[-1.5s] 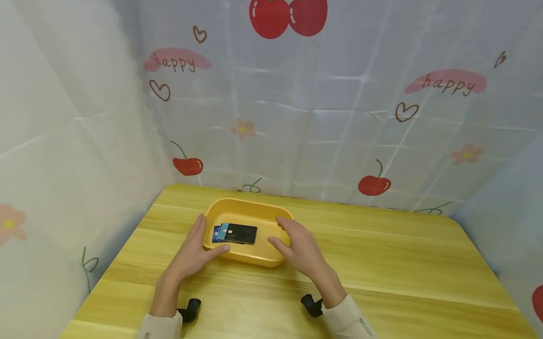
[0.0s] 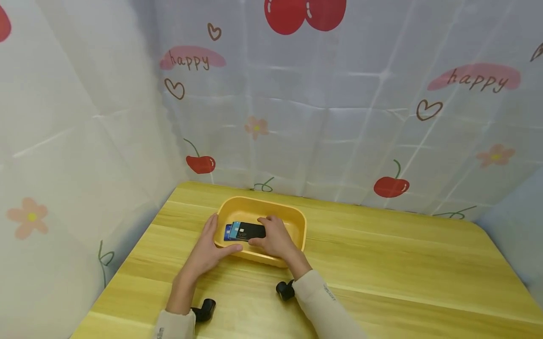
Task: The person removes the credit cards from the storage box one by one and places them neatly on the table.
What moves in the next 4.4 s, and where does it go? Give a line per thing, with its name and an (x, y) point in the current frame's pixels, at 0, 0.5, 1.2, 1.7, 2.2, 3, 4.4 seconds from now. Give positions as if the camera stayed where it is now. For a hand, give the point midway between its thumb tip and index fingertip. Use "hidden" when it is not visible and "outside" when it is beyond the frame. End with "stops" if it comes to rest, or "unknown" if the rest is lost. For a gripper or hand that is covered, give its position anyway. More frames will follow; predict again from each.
black credit card: (251, 232) (251, 232) (251, 231) (251, 228) (252, 224) (276, 227) (328, 238)
right hand: (255, 230) (258, 234) (259, 231) (258, 228) (258, 225) (283, 229) (335, 240)

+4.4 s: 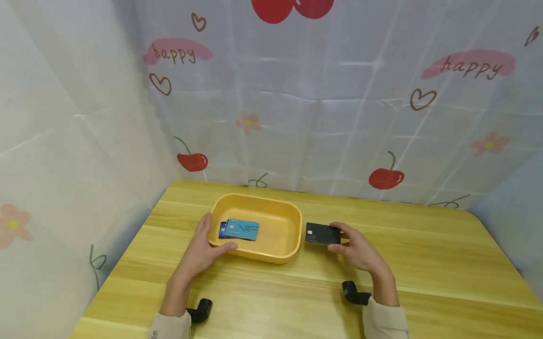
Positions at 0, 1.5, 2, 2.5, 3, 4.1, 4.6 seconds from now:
black credit card: (322, 234) (319, 240) (318, 240) (312, 240) stops
right hand: (330, 235) (329, 240) (327, 240) (325, 226) (300, 217) (241, 217) (240, 219)

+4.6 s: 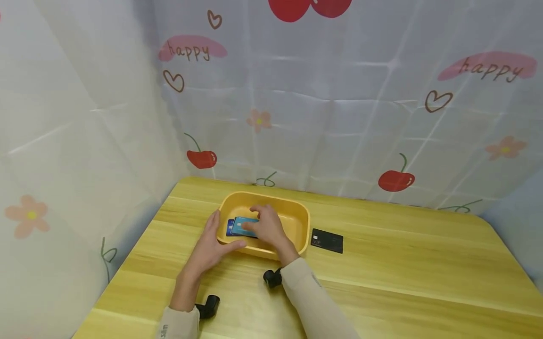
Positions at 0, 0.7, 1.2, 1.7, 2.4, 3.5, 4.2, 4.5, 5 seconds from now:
light blue VIP card: (246, 226) (247, 226) (247, 226) (246, 226) (247, 224) (247, 224) (257, 222) (260, 223) (268, 229)
right hand: (248, 217) (251, 218) (252, 225) (251, 226) (251, 225) (249, 225) (259, 224) (261, 227) (270, 236)

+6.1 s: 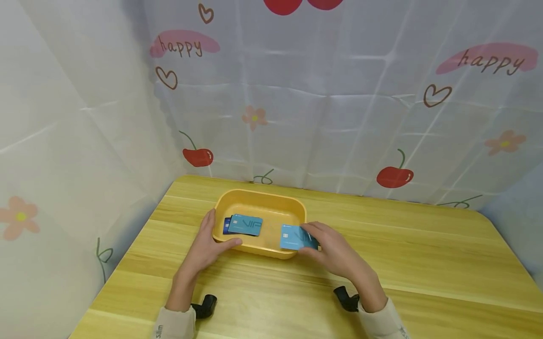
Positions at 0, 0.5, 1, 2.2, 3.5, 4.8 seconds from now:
light blue VIP card: (299, 238) (319, 242) (346, 245) (357, 247) stops
right hand: (300, 239) (321, 243) (348, 245) (360, 248) (358, 245) (359, 238)

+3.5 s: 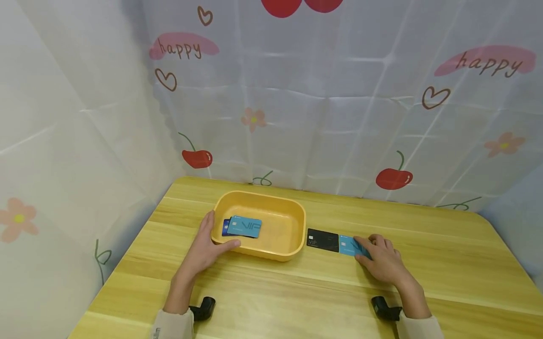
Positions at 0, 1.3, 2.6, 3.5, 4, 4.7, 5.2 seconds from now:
right hand: (357, 247) (358, 239) (276, 228) (247, 216) (241, 220) (247, 224) (247, 228)

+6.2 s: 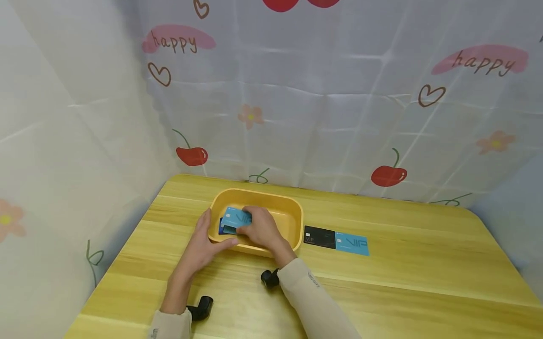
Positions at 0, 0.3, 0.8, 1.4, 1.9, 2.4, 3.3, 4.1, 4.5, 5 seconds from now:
light blue VIP card: (238, 218) (238, 220) (244, 220) (264, 227) (283, 234) (301, 237) (339, 242) (364, 243) (387, 248) (388, 250)
right hand: (241, 219) (241, 221) (247, 220) (266, 229) (285, 233) (302, 237) (340, 241) (366, 242) (387, 250) (388, 251)

